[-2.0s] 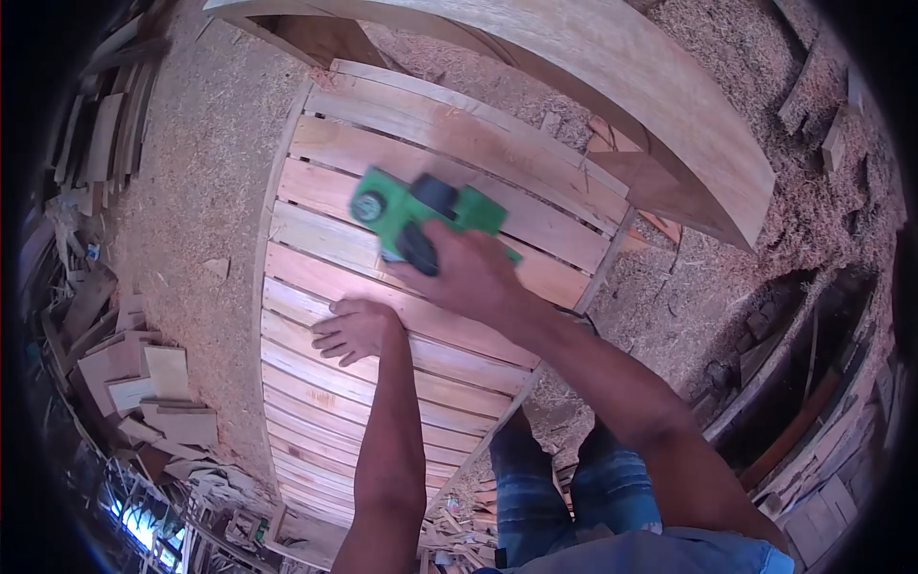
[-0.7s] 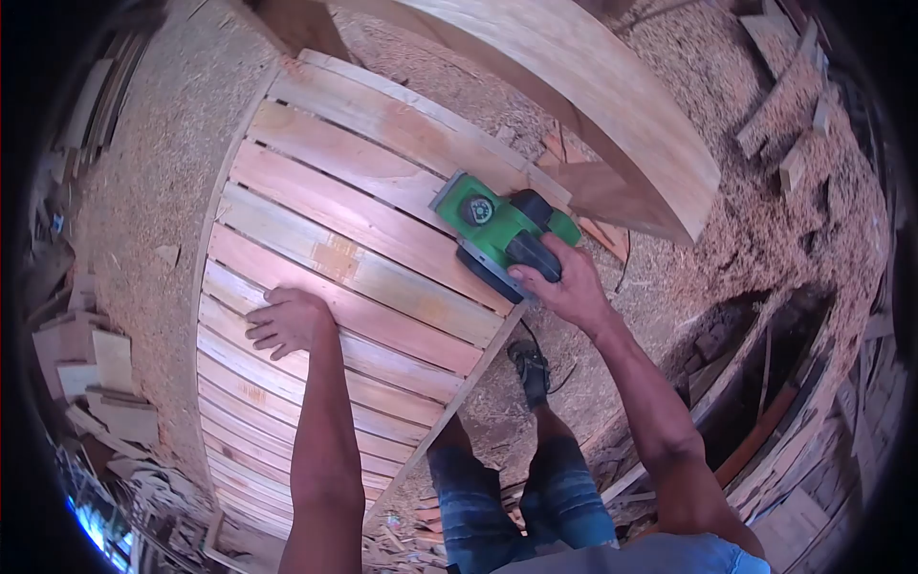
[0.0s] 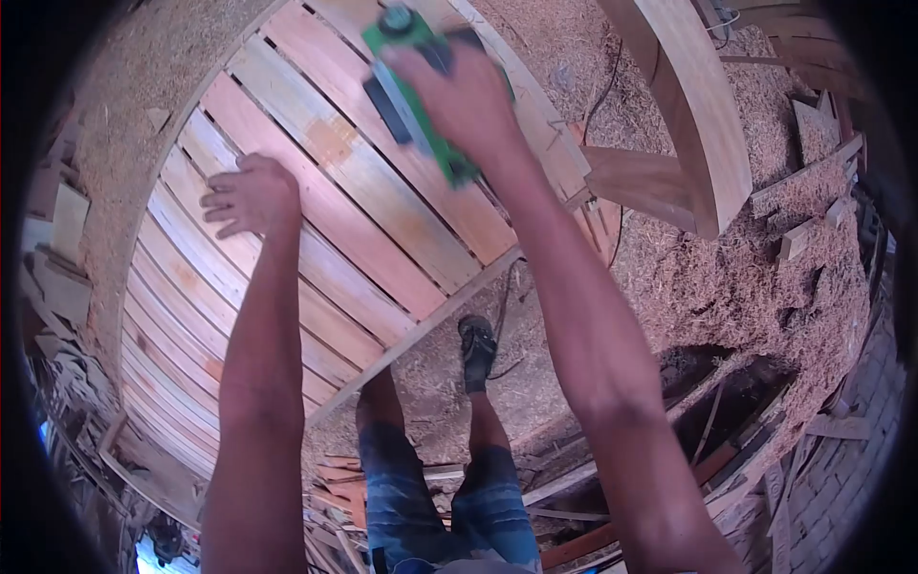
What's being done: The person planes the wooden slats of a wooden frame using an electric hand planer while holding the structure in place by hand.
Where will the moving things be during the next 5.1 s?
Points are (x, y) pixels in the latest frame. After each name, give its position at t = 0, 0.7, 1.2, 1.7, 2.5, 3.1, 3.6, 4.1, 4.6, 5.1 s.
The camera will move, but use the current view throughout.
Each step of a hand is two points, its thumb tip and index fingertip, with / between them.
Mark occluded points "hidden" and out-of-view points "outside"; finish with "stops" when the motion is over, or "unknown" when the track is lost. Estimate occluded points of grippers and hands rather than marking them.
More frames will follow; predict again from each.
green electric hand planer: (430, 89) (441, 264) (256, 123) (342, 249) (291, 226) (247, 236) (379, 395) (254, 325) (151, 253) (349, 377)
left hand: (242, 161)/(207, 185) (250, 195)/(211, 189) (240, 198)/(203, 190) (242, 203)/(208, 195) (223, 214)/(195, 213) (226, 213)/(197, 211) (212, 307)/(181, 295) stops
right hand: (384, 64)/(415, 69) (436, 316)/(469, 301) (233, 131)/(284, 121) (333, 279)/(367, 256) (285, 260)/(319, 257) (215, 238)/(263, 212) (383, 435)/(397, 419) (257, 359)/(283, 352) (133, 263)/(167, 242) (357, 422)/(373, 403)

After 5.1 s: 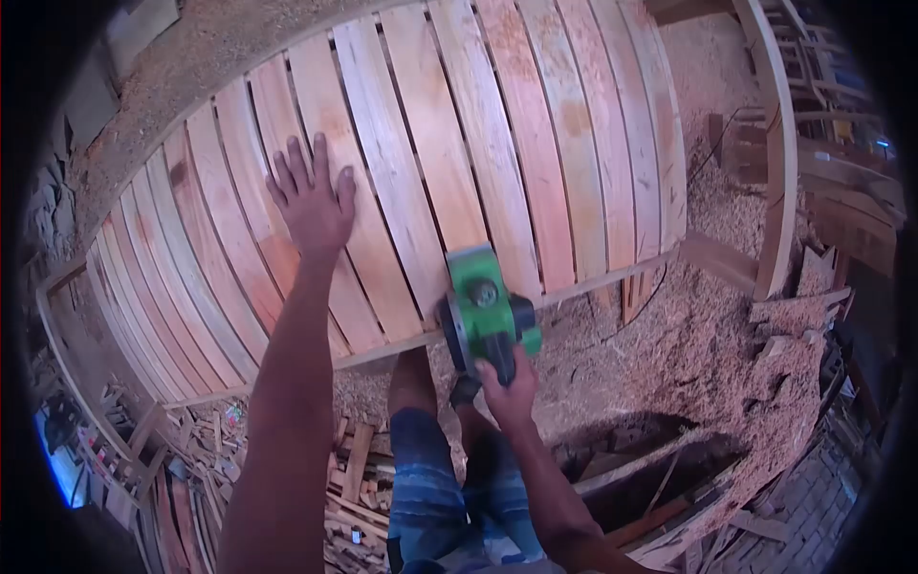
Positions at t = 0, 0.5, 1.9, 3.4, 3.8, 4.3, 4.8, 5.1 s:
green electric hand planer: (485, 316) (473, 238) (462, 228) (405, 25) (408, 16) (464, 193) (405, 19) outside
right hand: (475, 365)/(497, 350) (454, 276)/(484, 279) (448, 254)/(471, 248) (382, 17)/(418, 43) outside/(420, 17) (446, 230)/(478, 236) (379, 8)/(419, 33) outside

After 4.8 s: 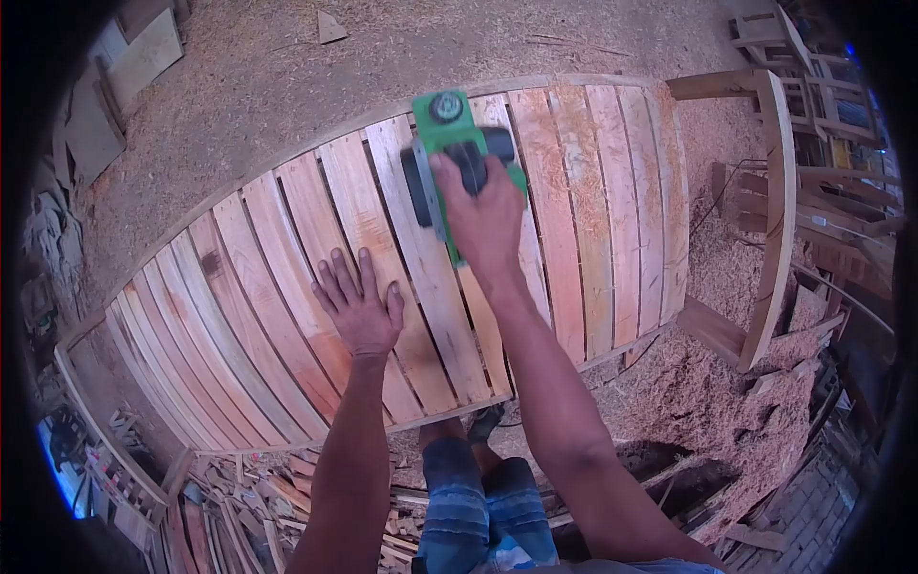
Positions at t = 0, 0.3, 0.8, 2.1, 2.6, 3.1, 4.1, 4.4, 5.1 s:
green electric hand planer: (458, 166) (450, 135) (544, 377) (528, 321) (533, 241) (519, 109) (568, 159) (545, 97) (505, 419)
right hand: (434, 160)/(469, 176) (420, 110)/(454, 124) (537, 411)/(550, 401) (518, 342)/(529, 329) (520, 248)/(535, 260) (504, 85)/(525, 109) (561, 150)/(572, 170) (545, 62)/(557, 89) (495, 444)/(508, 435)

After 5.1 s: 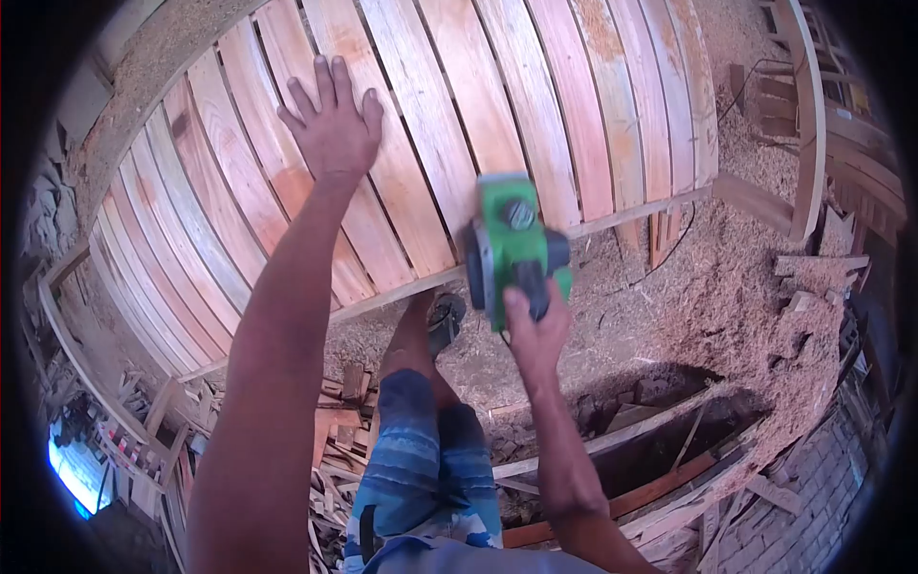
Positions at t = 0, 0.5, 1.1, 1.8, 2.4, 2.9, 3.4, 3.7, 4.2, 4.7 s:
green electric hand planer: (516, 255) (487, 282) (405, 97) outside (431, 293) (400, 311) (290, 157) (239, 67) (263, 75) (399, 295)
left hand: (372, 93)/(337, 58) (362, 93)/(334, 60) (328, 91)/(299, 69) (329, 95)/(301, 66) (357, 96)/(313, 70) (226, 158)/(198, 142) (221, 156)/(195, 139) (221, 157)/(194, 139) (224, 158)/(197, 140) (230, 159)/(202, 141)
right hand: (504, 290)/(523, 285) (472, 323)/(495, 315) (388, 113)/(420, 129) outside (414, 337)/(442, 326) (387, 360)/(411, 350) (272, 184)/(306, 188) (217, 71)/(260, 73) (226, 60)/(275, 55) (383, 344)/(408, 332)

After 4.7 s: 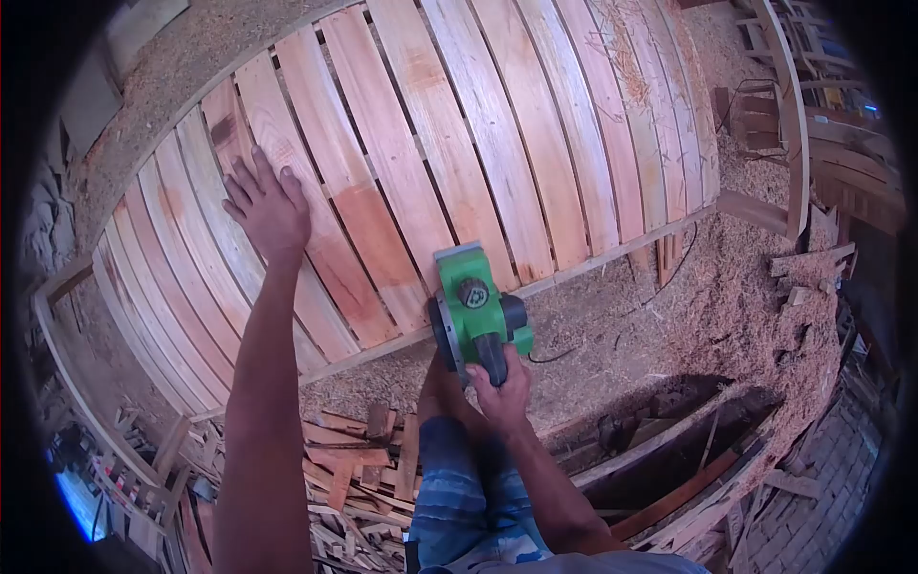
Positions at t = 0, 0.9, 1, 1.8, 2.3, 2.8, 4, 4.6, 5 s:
green electric hand planer: (478, 316) (359, 20) (353, 2) (493, 258) (420, 40) (422, 116) (339, 69) (427, 337) (393, 305)
right hand: (465, 364)/(487, 352) (329, 4)/(375, 19) outside (483, 301)/(505, 299) (399, 23)/(439, 43) (392, 97)/(437, 101) (301, 52)/(353, 57) (410, 384)/(436, 363) (378, 357)/(405, 349)

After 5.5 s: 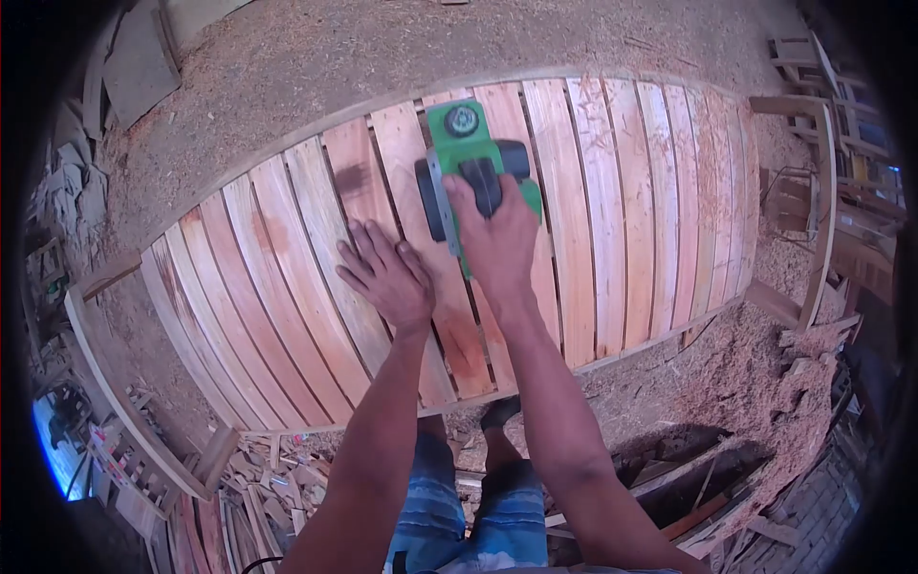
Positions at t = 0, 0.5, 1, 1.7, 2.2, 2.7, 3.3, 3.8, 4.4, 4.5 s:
green electric hand planer: (470, 181) (461, 177) (515, 423) (487, 277) (434, 119) (496, 324) (519, 380) (491, 216) (503, 236) (518, 332)
left hand: (400, 246)/(369, 222) (403, 244)/(368, 222) (321, 248)/(281, 242) (311, 249)/(269, 255) (308, 248)/(266, 252) (312, 251)/(269, 257) stops
right hand: (447, 182)/(480, 199) (438, 163)/(472, 169) (502, 460)/(520, 447) (471, 297)/(495, 306) (414, 92)/(459, 112) (485, 345)/(508, 329) (498, 417)/(520, 409) (455, 229)/(489, 239) (455, 219)/(487, 218) (474, 345)/(503, 324)

